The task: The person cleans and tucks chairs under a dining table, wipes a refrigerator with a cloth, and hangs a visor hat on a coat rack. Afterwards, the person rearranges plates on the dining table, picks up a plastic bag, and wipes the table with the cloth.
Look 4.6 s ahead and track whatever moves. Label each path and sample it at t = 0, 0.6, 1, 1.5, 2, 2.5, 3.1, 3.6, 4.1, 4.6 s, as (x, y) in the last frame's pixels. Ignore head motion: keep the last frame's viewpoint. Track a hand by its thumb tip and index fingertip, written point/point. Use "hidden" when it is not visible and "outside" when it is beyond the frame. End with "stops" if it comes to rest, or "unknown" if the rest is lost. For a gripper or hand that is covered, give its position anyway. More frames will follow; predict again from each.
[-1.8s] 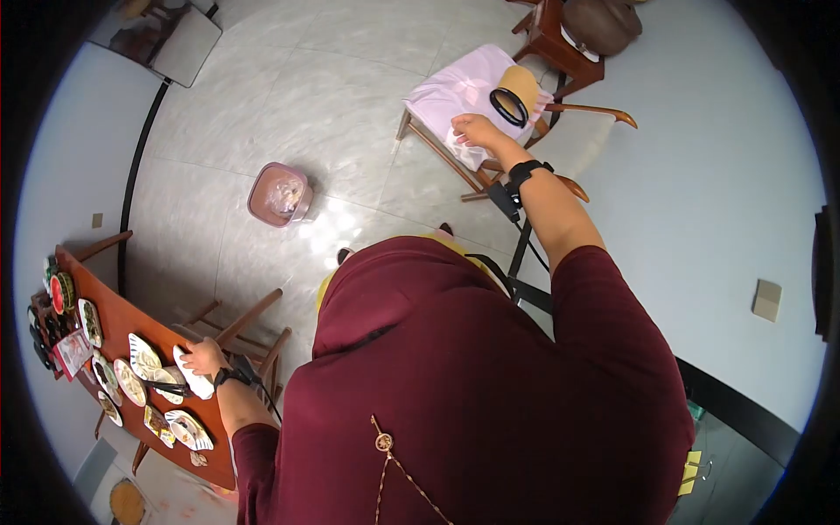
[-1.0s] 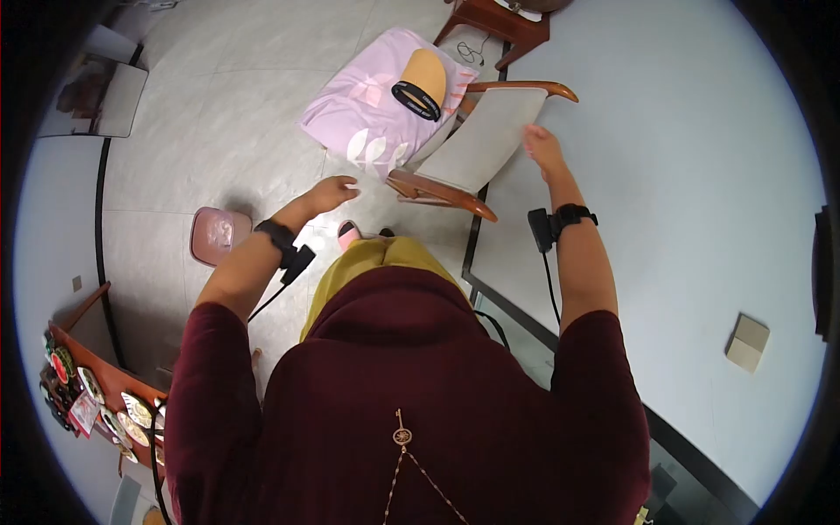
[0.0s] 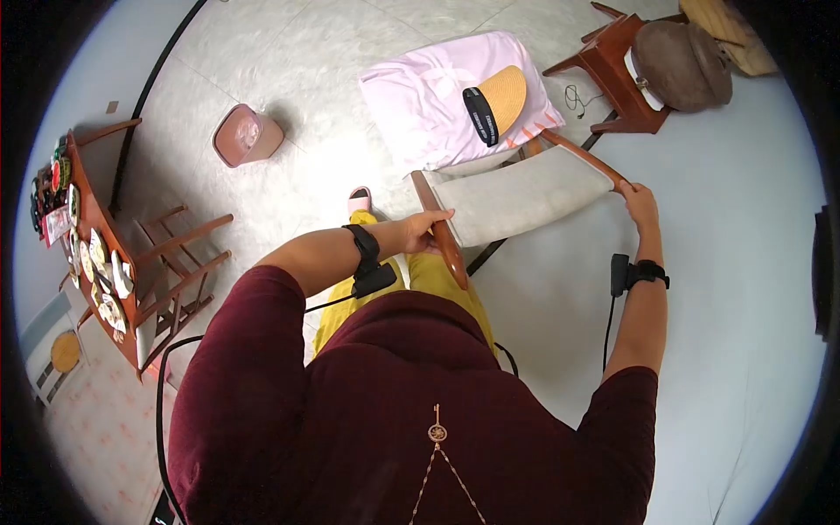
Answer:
wooden chair with pink cushion: (479, 157) (438, 133) (402, 103) (427, 67) (432, 47) (313, 58) (252, 186) (266, 273) (285, 297) (316, 364)
left hand: (453, 209)/(449, 227) (376, 171)/(386, 187) (334, 160)/(347, 167) (346, 130)/(355, 142) (337, 106)/(343, 118) (248, 134)/(263, 143) (223, 238)/(237, 235) (237, 300)/(246, 296) (257, 326)/(265, 316) (291, 380)/(294, 365)
right hand: (624, 181)/(627, 190) (578, 152)/(589, 178) (533, 164)/(552, 193) (540, 142)/(545, 174) (536, 127)/(542, 142) (440, 105)/(459, 122) (354, 228)/(375, 232) (348, 303)/(362, 301) (364, 325)/(376, 321) (379, 389)/(388, 383)

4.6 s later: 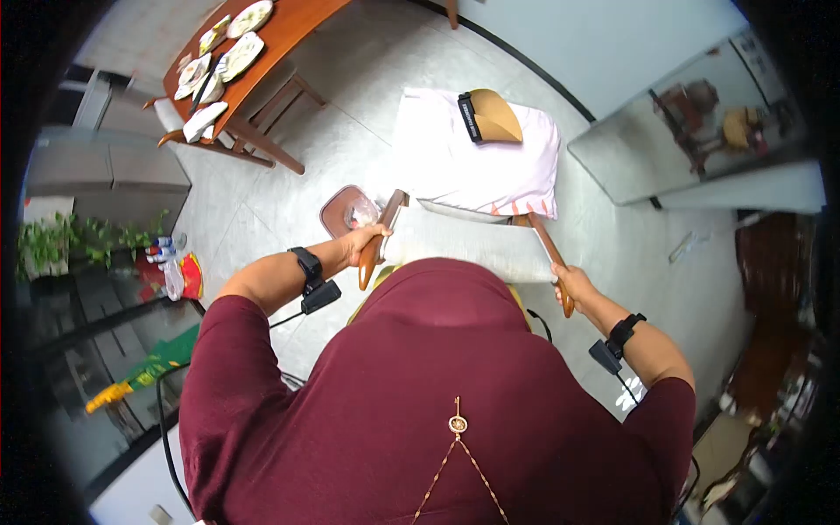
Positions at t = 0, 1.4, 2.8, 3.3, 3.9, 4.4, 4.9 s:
wooden chair with pink cushion: (472, 199) (466, 68) (480, 14) (468, 21) (469, 19) (469, 19) (485, 47)
straw visor hat with black band: (490, 117) (490, 117) (490, 117) (434, 24) (441, 57) (430, 50) (404, 114)
left hand: (388, 229)/(390, 230) (425, 144)/(428, 154) (475, 82)/(479, 102) (485, 83)/(475, 110) (462, 90)/(417, 91) (439, 55)/(420, 41) (432, 110)/(431, 115)
right hand: (551, 260)/(553, 271) (553, 81)/(560, 91) (488, 14)/(482, 12) (453, 36)/(446, 36) (459, 57)/(451, 60) (451, 46)/(439, 55) (543, 35)/(527, 35)

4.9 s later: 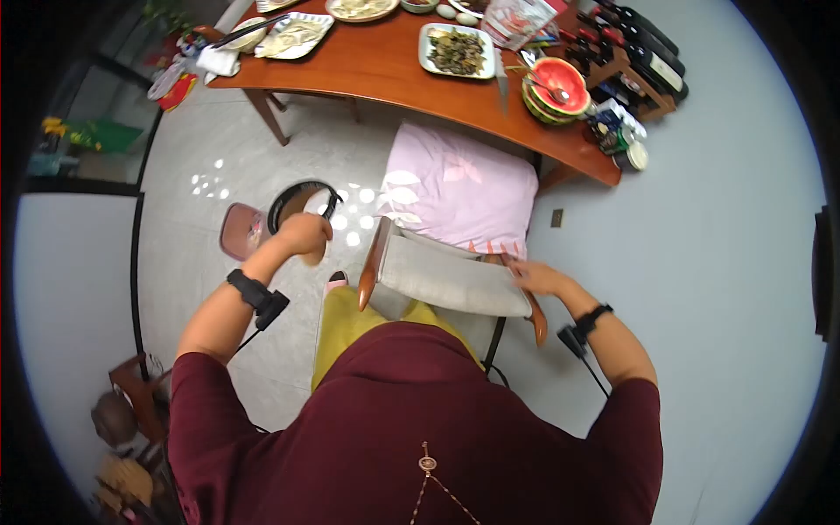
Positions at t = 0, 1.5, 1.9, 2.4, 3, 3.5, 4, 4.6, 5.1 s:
wooden chair with pink cushion: (455, 234) (460, 209) (472, 197) (476, 201) (459, 225) (459, 225) hidden hidden hidden
straw visor hat with black band: (306, 217) (339, 273) (355, 241) (364, 217) (320, 242) (217, 280) (174, 357) (149, 434) (143, 473)
left hand: (324, 238)/(325, 239) (386, 233)/(366, 251) (401, 194)/(382, 212) (396, 177)/(380, 201) (285, 243)/(290, 220) (174, 320)/(151, 300) (172, 390)/(169, 380) (159, 450)/(164, 445) (151, 487)/(152, 485)
right hand: (509, 284)/(506, 265) (536, 280)/(541, 287) (553, 246)/(561, 262) (559, 234)/(572, 242) (419, 241)/(393, 209) (257, 278)/(253, 270) (177, 355)/(181, 355) (142, 427)/(146, 427) (145, 461)/(147, 459)

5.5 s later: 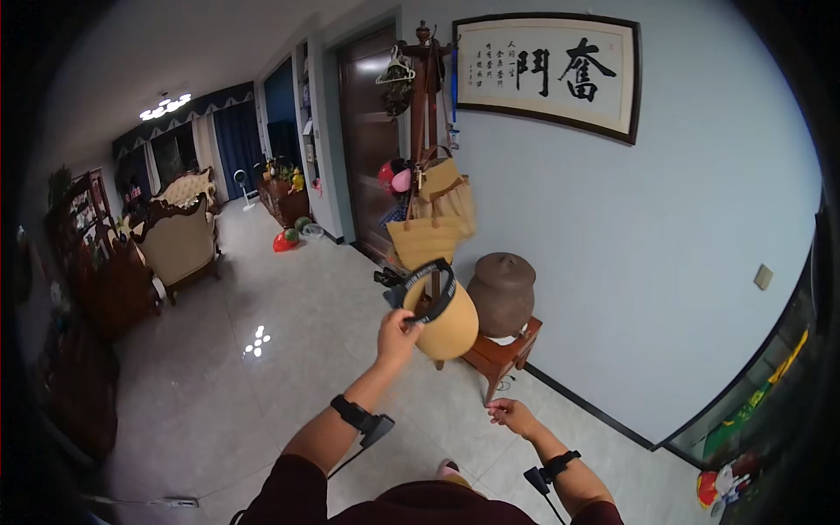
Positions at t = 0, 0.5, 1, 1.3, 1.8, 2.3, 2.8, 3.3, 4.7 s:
straw visor hat with black band: (441, 310) (411, 204) (404, 171) (395, 161) (394, 175) (407, 160) (412, 157) (418, 160) (406, 152)
left hand: (422, 326)/(413, 316) (399, 223)/(392, 215) (394, 194)/(391, 185) (387, 183)/(384, 175) (385, 189)/(383, 182) (398, 168)/(395, 161) (400, 168)/(398, 161) (405, 167)/(404, 160) (393, 154)/(391, 146)
right hand: (494, 410)/(490, 408) (458, 313)/(452, 309) (441, 199)/(442, 195) (422, 177)/(426, 173) (422, 188)/(424, 183) (424, 148)/(428, 146) (427, 149)/(431, 140) (434, 150)/(437, 142) (428, 136)/(428, 130)

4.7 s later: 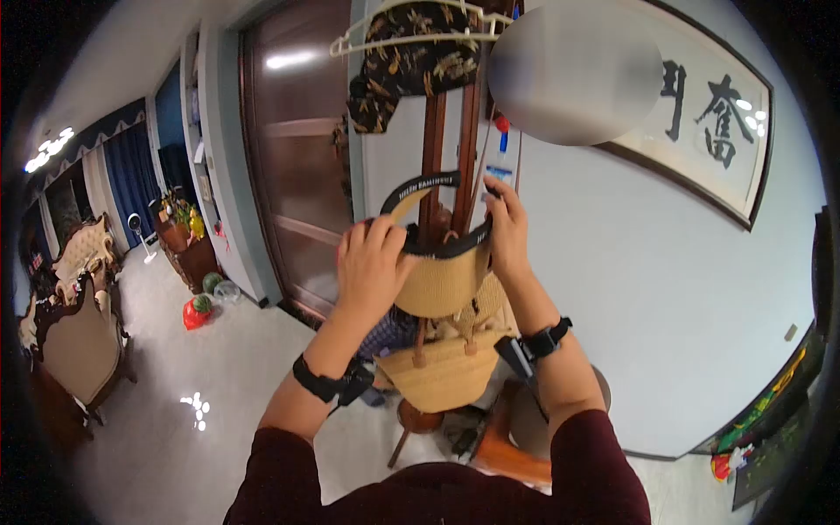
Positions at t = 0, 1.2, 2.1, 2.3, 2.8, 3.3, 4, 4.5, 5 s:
straw visor hat with black band: (440, 247) (462, 299) (490, 300) (490, 300) (490, 300) (490, 300) hidden hidden hidden
left hand: (406, 259)/(400, 234) (428, 324)/(426, 306) (444, 318)/(446, 309) (465, 341)/(468, 336) (512, 451)/(515, 446) (573, 500)/(576, 496) (647, 495)/(648, 493) outside outside
right hand: (492, 200)/(487, 182) (501, 284)/(504, 270) (506, 450)/(505, 447) (524, 453)/(523, 449) (746, 435)/(739, 416) unknown

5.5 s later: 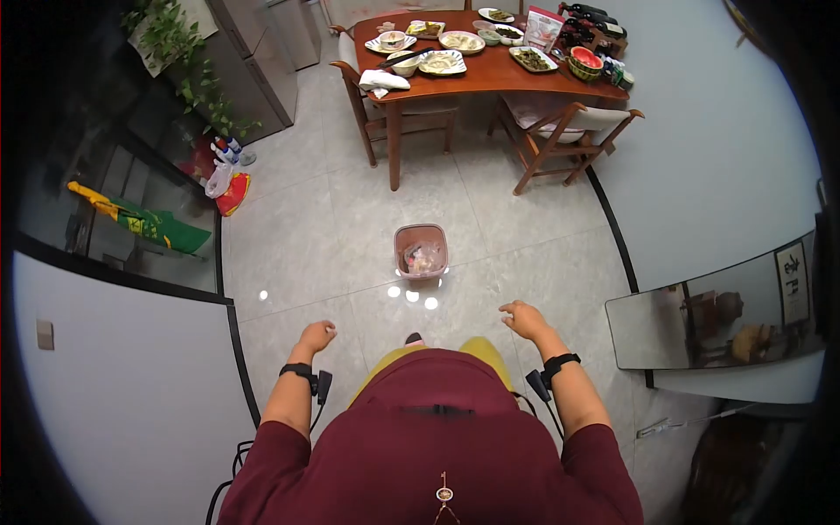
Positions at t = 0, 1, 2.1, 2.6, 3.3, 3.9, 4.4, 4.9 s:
white cloth: (383, 81) (383, 81) (383, 81) (381, 83) (394, 89) (474, 87) (505, 74) (510, 74)
left hand: (336, 337)/(333, 332) (384, 281)/(380, 281) (369, 289)/(364, 292) (321, 271)/(319, 273) (350, 269)/(347, 272) (357, 210)/(352, 211) (364, 202)/(358, 204) (374, 200)/(368, 203)
right hand: (504, 323)/(502, 312) (545, 227)/(542, 225) (463, 154)/(455, 147) (391, 107)/(382, 92) (398, 108)/(388, 103) (483, 106)/(472, 103) (504, 88)/(497, 83) (512, 89)/(504, 83)

